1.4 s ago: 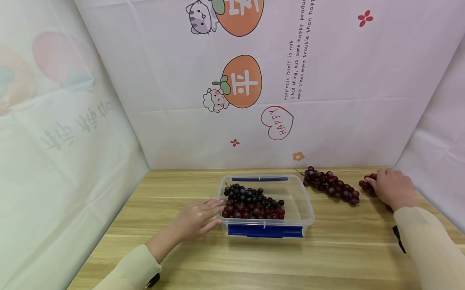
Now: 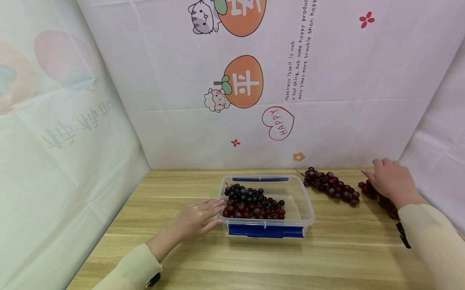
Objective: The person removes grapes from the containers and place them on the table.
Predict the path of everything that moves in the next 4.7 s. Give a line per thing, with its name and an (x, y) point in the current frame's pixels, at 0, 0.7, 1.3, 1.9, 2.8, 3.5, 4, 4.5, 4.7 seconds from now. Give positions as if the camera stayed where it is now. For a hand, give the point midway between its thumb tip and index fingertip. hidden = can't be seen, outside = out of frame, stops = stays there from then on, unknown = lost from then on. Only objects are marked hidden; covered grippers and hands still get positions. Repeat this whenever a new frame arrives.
right hand: (374, 170) (355, 156) (326, 156) (288, 168) (254, 198) (245, 207) (242, 208) stops

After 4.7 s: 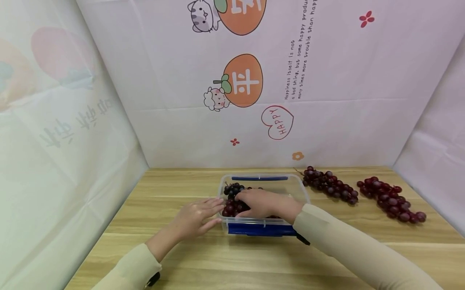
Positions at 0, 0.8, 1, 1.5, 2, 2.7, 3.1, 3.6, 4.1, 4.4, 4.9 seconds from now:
red grape bunch: (248, 210) (248, 211) (248, 211) (248, 212) (248, 211) (250, 209) (251, 207) (252, 203) (254, 201) (255, 200) (259, 196)
right hand: (240, 209) (239, 211) (239, 211) (242, 212) (240, 212) (243, 208) (245, 201) (246, 197) (249, 196) (252, 192) (256, 187)

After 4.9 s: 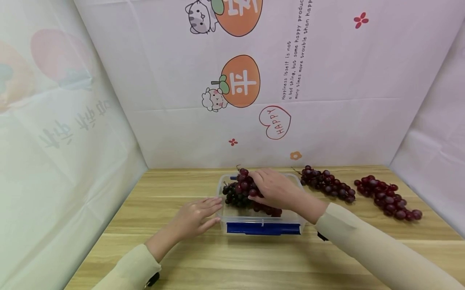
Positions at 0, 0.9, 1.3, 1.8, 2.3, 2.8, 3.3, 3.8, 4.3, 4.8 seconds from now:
red grape bunch: (256, 194) (266, 185) (275, 177) (288, 166) (303, 162) (317, 164) (329, 169) (340, 177) (352, 183) (362, 192)
right hand: (254, 186) (264, 176) (274, 167) (290, 157) (306, 152) (321, 154) (333, 159) (343, 167) (356, 172) (365, 179)

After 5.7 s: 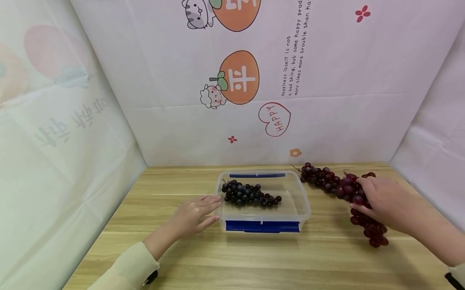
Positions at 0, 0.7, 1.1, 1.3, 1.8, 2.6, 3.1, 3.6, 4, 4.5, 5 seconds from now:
red grape bunch: (363, 208) (350, 212) (348, 216) (346, 217) (345, 219) (341, 220) (341, 220) (340, 219) (340, 219) (335, 213) (335, 213)
right hand: (362, 194) (346, 198) (338, 201) (336, 202) (331, 205) (325, 206) (326, 206) (326, 206) (325, 205) (326, 194) (323, 184)

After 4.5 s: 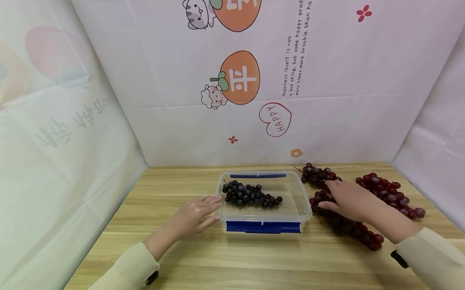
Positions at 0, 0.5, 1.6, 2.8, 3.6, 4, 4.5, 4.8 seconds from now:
right hand: (327, 195) (325, 185) (285, 176) (253, 185) (247, 190) (246, 194) (247, 195) (249, 196)

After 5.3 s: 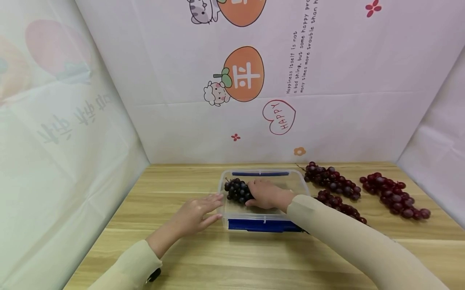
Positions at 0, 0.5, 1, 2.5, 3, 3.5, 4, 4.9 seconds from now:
black grape bunch: (250, 193) (250, 194) (251, 193) (251, 190) (251, 184) (255, 176) (259, 171) (275, 159)
right hand: (252, 196) (253, 196) (254, 197) (257, 190) (259, 186) (263, 179) (267, 173) (284, 162)

